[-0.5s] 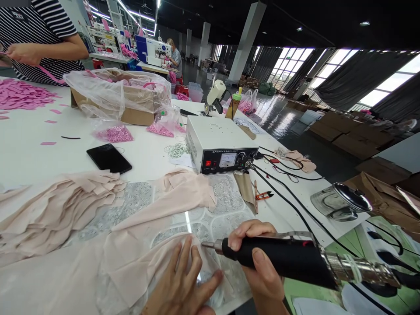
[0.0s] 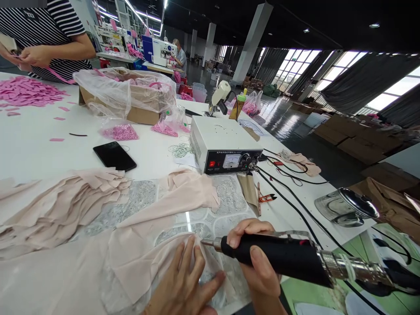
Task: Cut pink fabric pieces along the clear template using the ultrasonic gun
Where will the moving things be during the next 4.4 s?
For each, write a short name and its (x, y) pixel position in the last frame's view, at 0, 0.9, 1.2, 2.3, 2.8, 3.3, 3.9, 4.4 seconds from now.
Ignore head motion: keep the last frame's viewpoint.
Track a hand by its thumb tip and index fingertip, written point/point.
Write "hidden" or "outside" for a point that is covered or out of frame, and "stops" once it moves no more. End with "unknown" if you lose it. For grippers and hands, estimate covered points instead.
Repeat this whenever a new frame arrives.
black ultrasonic gun: (292, 257) (289, 256) (299, 262) outside outside outside outside outside
pale pink fabric piece: (154, 265) (154, 266) (154, 266) (179, 260) (178, 260) (186, 259) (190, 259) (187, 255)
left hand: (213, 310)/(225, 270) (217, 312)/(227, 268) outside/(226, 269) (215, 226)/(216, 217) (224, 239)/(230, 240) (230, 242)/(229, 248) (232, 252)/(238, 263) (228, 247)/(234, 258)
right hand: (255, 245)/(249, 236) (249, 243)/(245, 238) (261, 248)/(255, 238) outside/(340, 308) outside/(347, 309) outside/(338, 298) outside/(332, 291) outside/(334, 293)

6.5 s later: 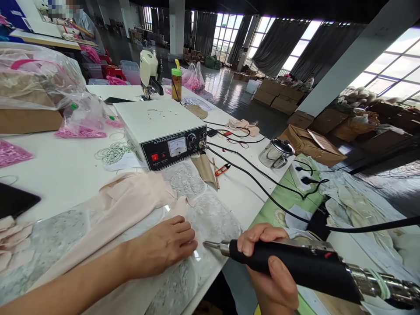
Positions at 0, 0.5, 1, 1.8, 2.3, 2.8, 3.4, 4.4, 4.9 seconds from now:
black ultrasonic gun: (308, 268) (302, 266) (312, 272) (306, 270) (292, 255) (290, 252) (308, 262) (303, 263) (301, 262)
pale pink fabric piece: (141, 285) (142, 284) (148, 269) (146, 268) (145, 269) (146, 267) (148, 266) (151, 265) (150, 261)
left hand: (189, 243)/(194, 253) (190, 244)/(193, 252) (190, 245)/(197, 248) (184, 244)/(197, 244) (185, 245)/(197, 245) (186, 244)/(199, 245) (185, 244)/(198, 244) (174, 245)/(200, 240) (170, 246)/(196, 242)
right hand: (276, 258)/(266, 243) (270, 255)/(261, 243) (275, 256)/(264, 243) (267, 258)/(260, 246) (257, 245)/(249, 232) (256, 243)/(248, 230) (269, 249)/(259, 237) (266, 255)/(257, 241) (265, 253)/(255, 240)

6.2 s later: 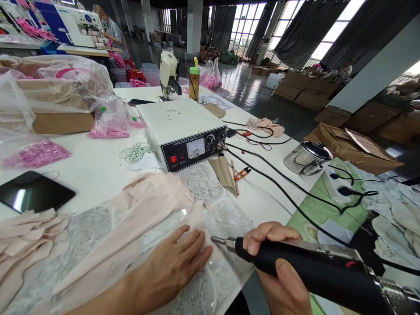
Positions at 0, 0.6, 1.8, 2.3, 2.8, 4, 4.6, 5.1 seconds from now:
black ultrasonic gun: (323, 273) (353, 295) (363, 306) (364, 307) (360, 303) (338, 273) (325, 264) (320, 261)
pale pink fabric piece: (161, 278) (165, 275) (172, 273) (169, 271) (170, 272) (168, 276) stops
left hand: (197, 259)/(211, 249) (196, 258)/(212, 248) (200, 260)/(219, 252) (196, 260)/(218, 249) (200, 263)/(218, 250) (202, 269)/(217, 251) stops
right hand: (284, 259)/(273, 243) (314, 284)/(296, 260) (303, 283)/(293, 264) (308, 285)/(294, 266) (307, 280)/(294, 263) (295, 259)/(281, 246) (281, 250)/(270, 237) (277, 247)/(268, 234)

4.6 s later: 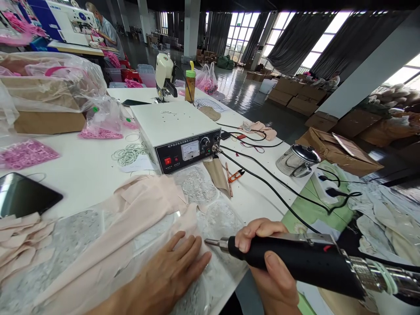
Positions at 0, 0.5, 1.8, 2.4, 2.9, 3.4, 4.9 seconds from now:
black ultrasonic gun: (310, 262) (306, 260) (312, 261) outside outside hidden (303, 281)
pale pink fabric piece: (161, 282) (161, 281) (161, 275) (168, 287) (167, 278) (163, 282) (160, 294)
left hand: (194, 272)/(210, 256) (194, 275)/(210, 256) (191, 270)/(211, 256) outside/(205, 288) (173, 274)/(202, 268) (181, 280)/(200, 269) (187, 285)/(198, 271)
right hand: (270, 251)/(261, 238) (267, 248)/(258, 236) (274, 248)/(264, 236) (319, 306)/(300, 286) (302, 311)/(288, 291) unknown

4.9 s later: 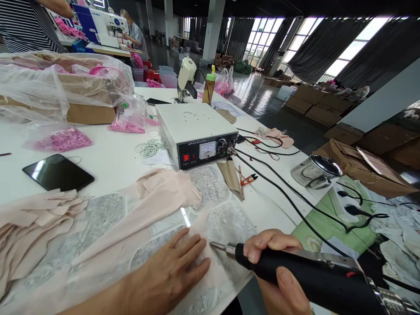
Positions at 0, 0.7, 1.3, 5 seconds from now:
black ultrasonic gun: (322, 280) (316, 273) (339, 296) outside
pale pink fabric piece: (174, 276) (176, 273) (172, 268) (183, 260)
left hand: (198, 272)/(208, 262) (196, 273)/(209, 262) (188, 259)/(207, 252) (205, 245)/(202, 234)
right hand: (284, 265)/(274, 250) (277, 262)/(269, 246) (295, 286)/(281, 268) outside/(296, 296)

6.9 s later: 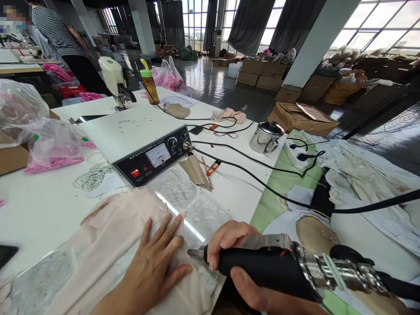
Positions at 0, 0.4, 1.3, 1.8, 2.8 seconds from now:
black ultrasonic gun: (273, 270) (275, 265) (261, 262) (256, 249) (249, 230)
right hand: (228, 270)/(225, 249) (231, 267)/(230, 252) (216, 264)/(223, 257) (213, 255)/(213, 242) (214, 233)/(211, 221)

